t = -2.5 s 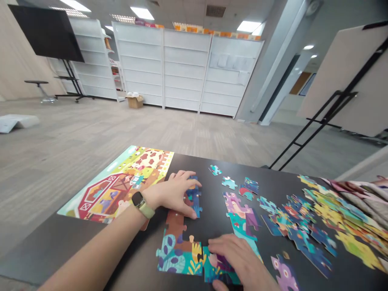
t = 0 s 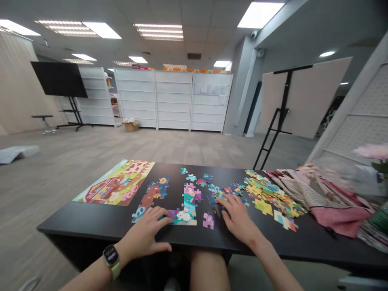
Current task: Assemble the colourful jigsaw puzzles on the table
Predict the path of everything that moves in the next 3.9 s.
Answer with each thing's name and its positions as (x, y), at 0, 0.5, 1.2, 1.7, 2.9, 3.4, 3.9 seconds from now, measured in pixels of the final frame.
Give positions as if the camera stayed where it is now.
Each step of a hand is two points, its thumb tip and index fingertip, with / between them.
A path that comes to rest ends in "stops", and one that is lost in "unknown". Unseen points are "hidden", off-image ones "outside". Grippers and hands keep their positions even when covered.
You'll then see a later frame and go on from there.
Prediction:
orange and teal puzzle piece: hidden (218, 191) (163, 195) (161, 194) (162, 201) stops
left hand: (173, 249)/(174, 224) (173, 251)/(172, 223) (143, 201)/(146, 203) (157, 197)/(158, 191) (153, 212)/(160, 205) (153, 222)/(161, 213) (160, 223)/(167, 208)
right hand: (227, 211)/(217, 199) (220, 196)/(214, 192) (162, 188)/(164, 192) (161, 189)/(167, 194) (166, 206)/(162, 203) (185, 196)/(179, 192) (221, 205)/(221, 203)

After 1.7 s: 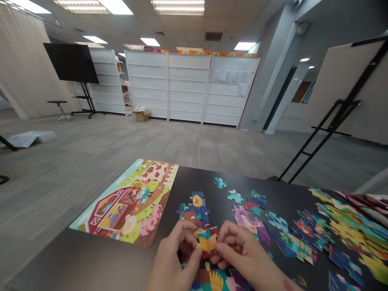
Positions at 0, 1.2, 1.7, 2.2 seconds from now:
left hand: (202, 249)/(200, 234) (191, 267)/(203, 257) (190, 281)/(204, 268) outside/(214, 262)
right hand: (213, 241)/(218, 245) (217, 264)/(207, 255) (261, 259)/(243, 244) (310, 268)/(302, 257)

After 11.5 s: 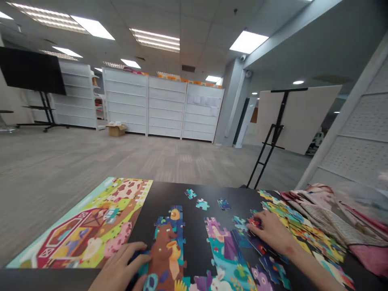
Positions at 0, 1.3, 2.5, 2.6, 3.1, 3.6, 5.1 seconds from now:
left hand: (145, 273)/(151, 259) (147, 281)/(152, 247) (150, 265)/(156, 246) (150, 265)/(155, 245) (150, 262)/(156, 245) (148, 264)/(156, 245) (146, 267)/(155, 248)
right hand: (247, 222)/(251, 220) (206, 207)/(201, 205) (255, 243)/(246, 237) (259, 252)/(247, 239) (254, 242)/(243, 235) (258, 256)/(245, 233) (259, 239)/(251, 225)

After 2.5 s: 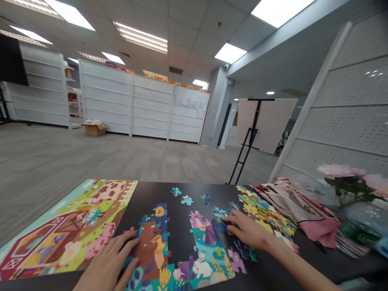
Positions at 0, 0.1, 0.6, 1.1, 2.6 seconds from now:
right hand: (231, 228)/(224, 224) (234, 236)/(225, 226) (229, 227)/(221, 223) (233, 238)/(223, 221) (233, 224)/(228, 214)

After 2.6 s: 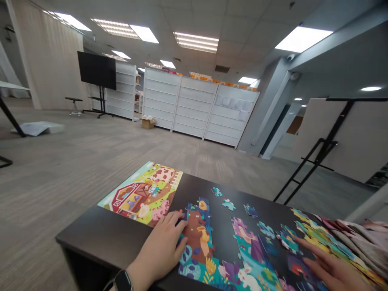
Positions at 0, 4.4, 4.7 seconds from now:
navy puzzle piece with red shape: (300, 269) (183, 219) (184, 216)
left hand: (185, 239)/(190, 228) (190, 217)/(192, 219) (190, 219)/(191, 220)

